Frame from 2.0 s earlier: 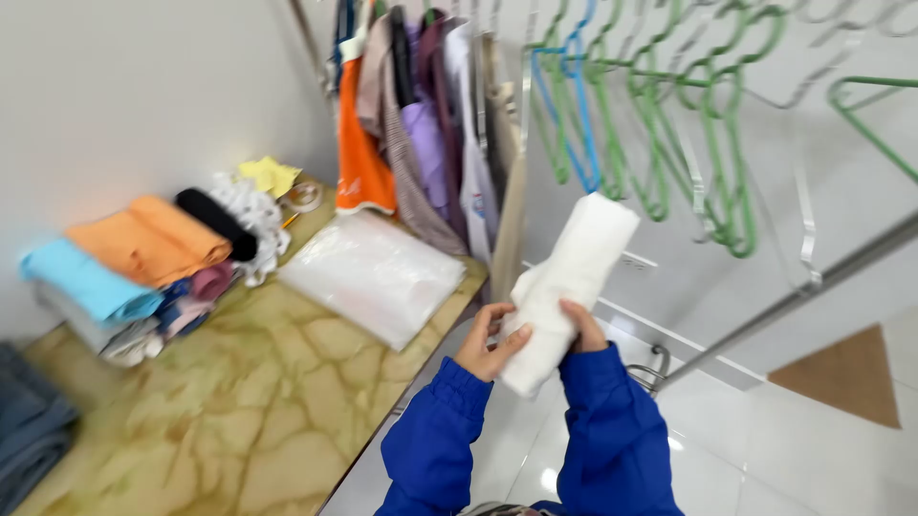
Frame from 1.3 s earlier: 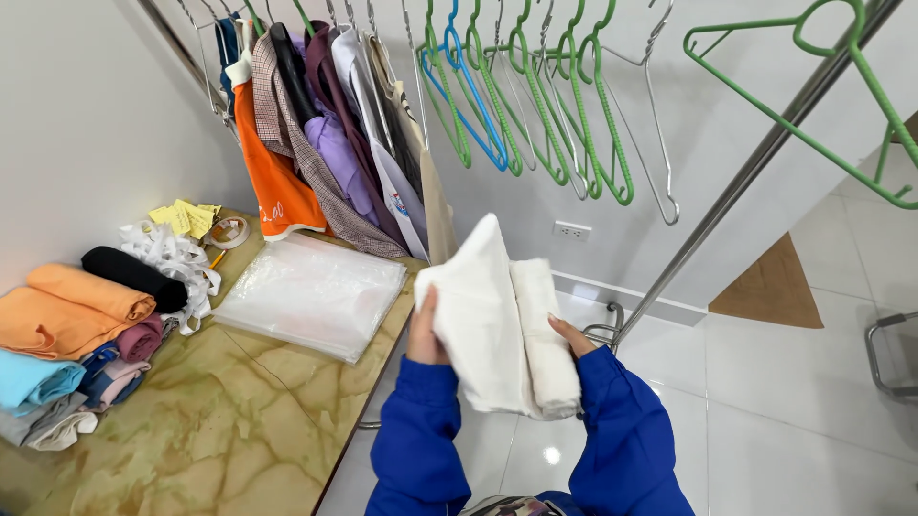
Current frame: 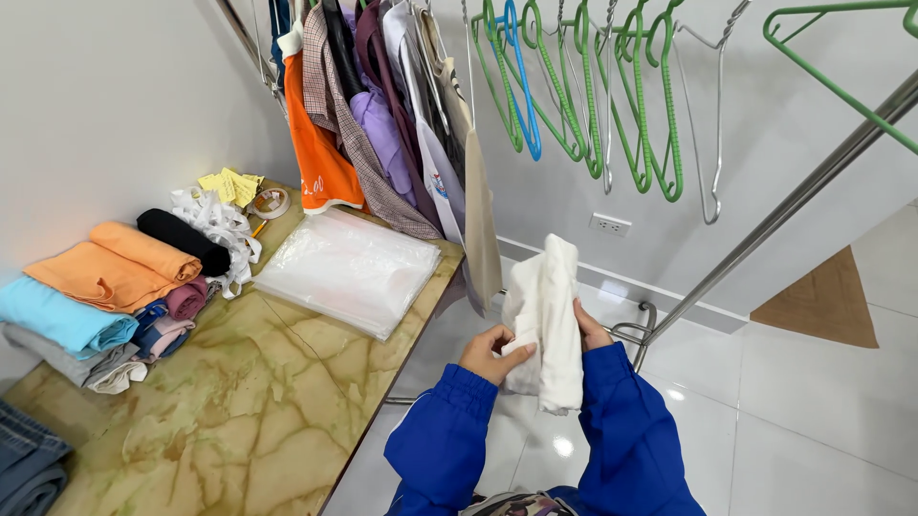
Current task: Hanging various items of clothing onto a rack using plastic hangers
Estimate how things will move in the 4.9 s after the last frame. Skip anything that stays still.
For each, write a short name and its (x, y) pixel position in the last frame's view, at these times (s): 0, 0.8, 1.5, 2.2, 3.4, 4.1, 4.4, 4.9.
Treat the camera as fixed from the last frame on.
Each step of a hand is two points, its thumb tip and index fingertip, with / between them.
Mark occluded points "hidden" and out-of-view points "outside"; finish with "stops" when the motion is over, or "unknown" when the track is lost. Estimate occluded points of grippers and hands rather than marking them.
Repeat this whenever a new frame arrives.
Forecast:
white printed T-shirt: (545, 324) (488, 335) (479, 333) (449, 367) (490, 365) (483, 354) (473, 343) (431, 289)
left hand: (532, 348)/(514, 352) (420, 327)/(428, 336) (474, 310)/(462, 308) (467, 335)/(481, 373) (494, 347)/(492, 359) (380, 311)/(372, 322) (359, 295)/(352, 288) (348, 236)/(355, 231)
right hand: (569, 299)/(543, 302) (517, 316)/(524, 308) (560, 292)/(536, 298) (477, 348)/(469, 334) (496, 341)/(495, 349) (558, 321)/(557, 293) (564, 270)/(558, 263) (462, 182)/(476, 143)

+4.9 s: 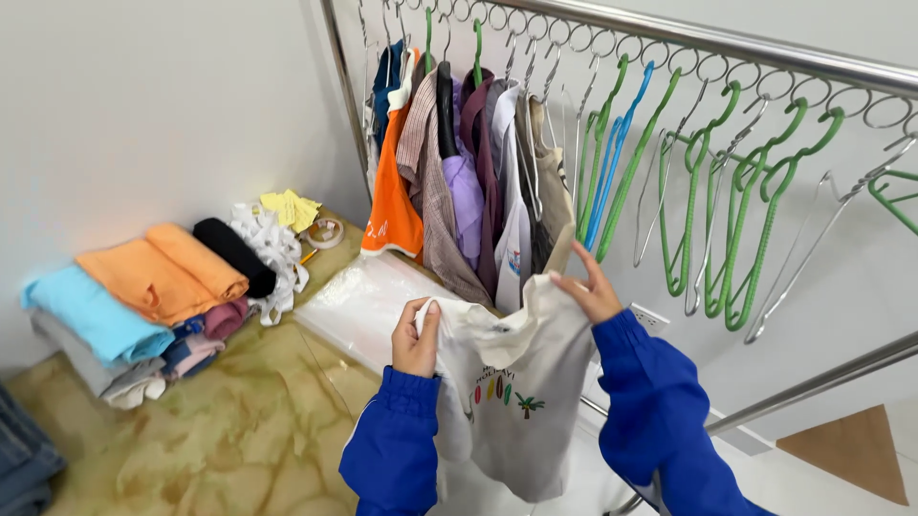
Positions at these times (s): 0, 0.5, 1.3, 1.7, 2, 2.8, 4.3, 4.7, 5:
white printed T-shirt: (505, 384) (508, 328) (511, 344) (542, 433) (541, 473) (569, 479) (638, 499) (650, 456) (613, 319)
silver wire hanger: (581, 146) (579, 149) (588, 199) (615, 354) (664, 420) (632, 420) (684, 417) (656, 356) (618, 243)
left hand: (430, 309)/(436, 304) (439, 283)/(445, 281) (432, 295)/(435, 290) (510, 363)/(510, 361) (530, 406)/(530, 407) (462, 405)/(461, 399) (594, 374)/(593, 361) (572, 343)/(578, 346) (551, 318)/(558, 323)
right hand: (556, 277)/(573, 238) (587, 217)/(593, 213) (621, 291)/(633, 319) (635, 364)/(633, 363) (711, 385)/(683, 414) (671, 381)/(664, 384) (756, 497)/(759, 506) (712, 434)/(705, 414) (635, 328)/(629, 313)

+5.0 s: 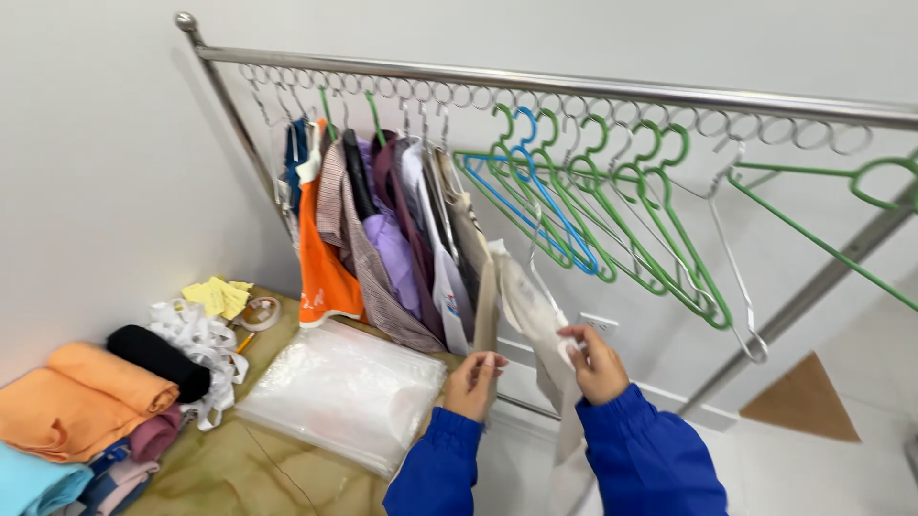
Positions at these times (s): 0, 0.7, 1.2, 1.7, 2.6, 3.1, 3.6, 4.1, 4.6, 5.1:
white printed T-shirt: (548, 344) (489, 262) (507, 260) (506, 343) stops
silver wire hanger: (534, 272) (468, 159) (472, 175) (469, 163) (469, 163) hidden hidden hidden hidden hidden
silver wire hanger: (435, 189) (435, 189) (435, 189) (451, 185) (459, 214) (462, 331) outside outside outside outside
left hand: (490, 357)/(499, 360) (444, 316)/(458, 321) (463, 265)/(447, 258) (469, 221)/(475, 231) (470, 259)/(476, 269) (432, 460)/(435, 456) outside outside outside outside
right hand: (571, 348)/(563, 334) (497, 214)/(487, 202) (517, 260)/(506, 245) (526, 280)/(509, 276) (508, 302)/(500, 291) (467, 304)/(457, 305) (299, 446)/(319, 472) outside (168, 507)/outside outside

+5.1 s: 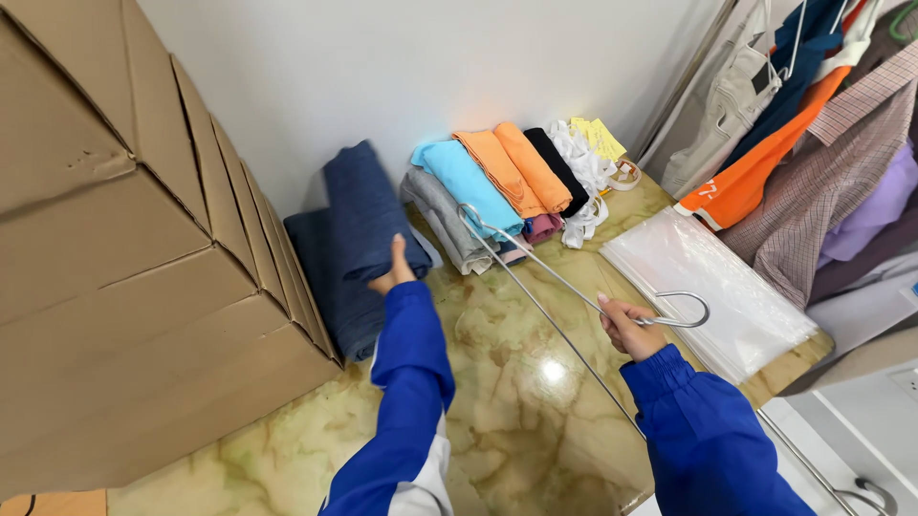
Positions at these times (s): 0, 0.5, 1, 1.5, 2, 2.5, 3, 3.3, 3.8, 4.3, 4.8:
silver wire hanger: (585, 318) (591, 296) (593, 307) (578, 345) (568, 402) outside outside (786, 504) outside outside outside
dark blue cuffed denim shorts: (366, 212) (472, 281) stops
faded blue jeans: (333, 287) (346, 272) (347, 269) (367, 285) (406, 387) outside (706, 505) (679, 477) (626, 458) outside outside
left hand: (401, 235)/(376, 265) (371, 301)/(388, 304) (371, 293)/(384, 302) (372, 299)/(378, 326) (413, 410)/(432, 416) outside outside outside outside outside outside
right hand: (600, 296)/(602, 326) (607, 271)/(606, 300) (610, 285)/(610, 313) (590, 317)/(592, 346) (568, 368)/(567, 392) (648, 493)/(657, 500) (739, 506)/outside (718, 488)/(748, 504) (740, 505)/(743, 501) (817, 507)/(815, 509) outside

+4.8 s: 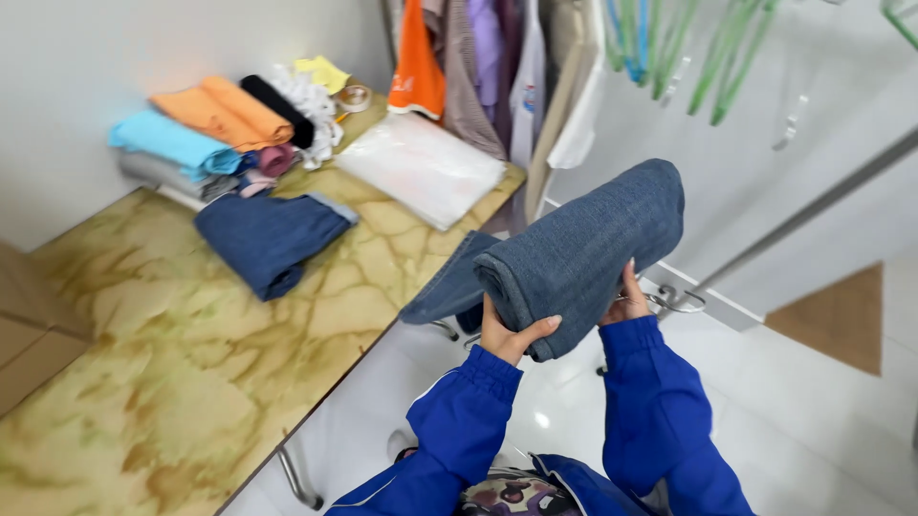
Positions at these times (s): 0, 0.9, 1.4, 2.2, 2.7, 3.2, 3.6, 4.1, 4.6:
silver wire hanger: (653, 298) (572, 254) (577, 250) (633, 283) (575, 256) (577, 276) (575, 264) (580, 290) (580, 283)
faded blue jeans: (574, 258) (522, 283) (535, 280) (575, 300) (527, 303) (528, 306) (525, 308) (535, 315) (534, 317)
left hand: (561, 320)/(515, 278) (500, 259)/(511, 263) (477, 232)/(484, 232) (526, 255)/(527, 262) (512, 270)/(512, 275) (524, 281)/(484, 266) (541, 267)/(508, 264) (539, 288)/(513, 277) (538, 284)/(513, 294)
right hand: (627, 248)/(605, 259) (554, 244)/(559, 263) (567, 243)/(567, 258) (585, 222)/(573, 230) (590, 236)/(572, 252) (566, 246)/(560, 252) (571, 251)/(560, 255) (548, 268)/(544, 274) (554, 262)/(549, 268)

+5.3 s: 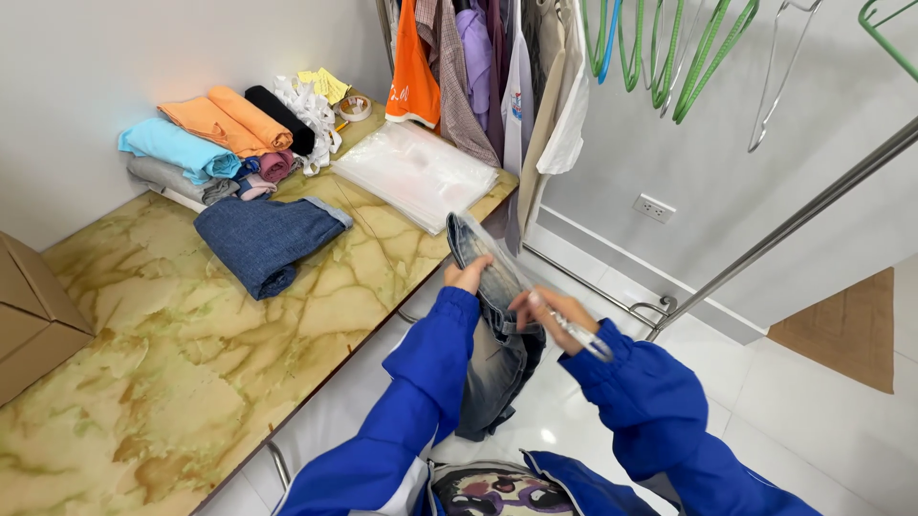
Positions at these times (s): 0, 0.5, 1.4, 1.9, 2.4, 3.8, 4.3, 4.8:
silver wire hanger: (534, 298) (499, 277) (609, 277) (709, 278) (598, 298) (520, 294) (496, 283) (484, 258)
faded blue jeans: (495, 330) (493, 335) (561, 318) (539, 349) (530, 364) (505, 375) (500, 363) (493, 352)
left hand: (502, 258)/(481, 261) (485, 271)/(467, 283) (558, 317)/(565, 296) (425, 250)/(435, 254) (451, 286)/(434, 271) (453, 281)/(438, 281) (416, 268)/(403, 269) (395, 255)/(384, 262)
right hand: (529, 295)/(508, 305) (526, 305)/(520, 327) (631, 246)/(611, 271) (677, 254)/(679, 286) (628, 280)/(636, 312) (584, 342)/(555, 287) (632, 349)/(576, 286) (622, 291)/(586, 272)

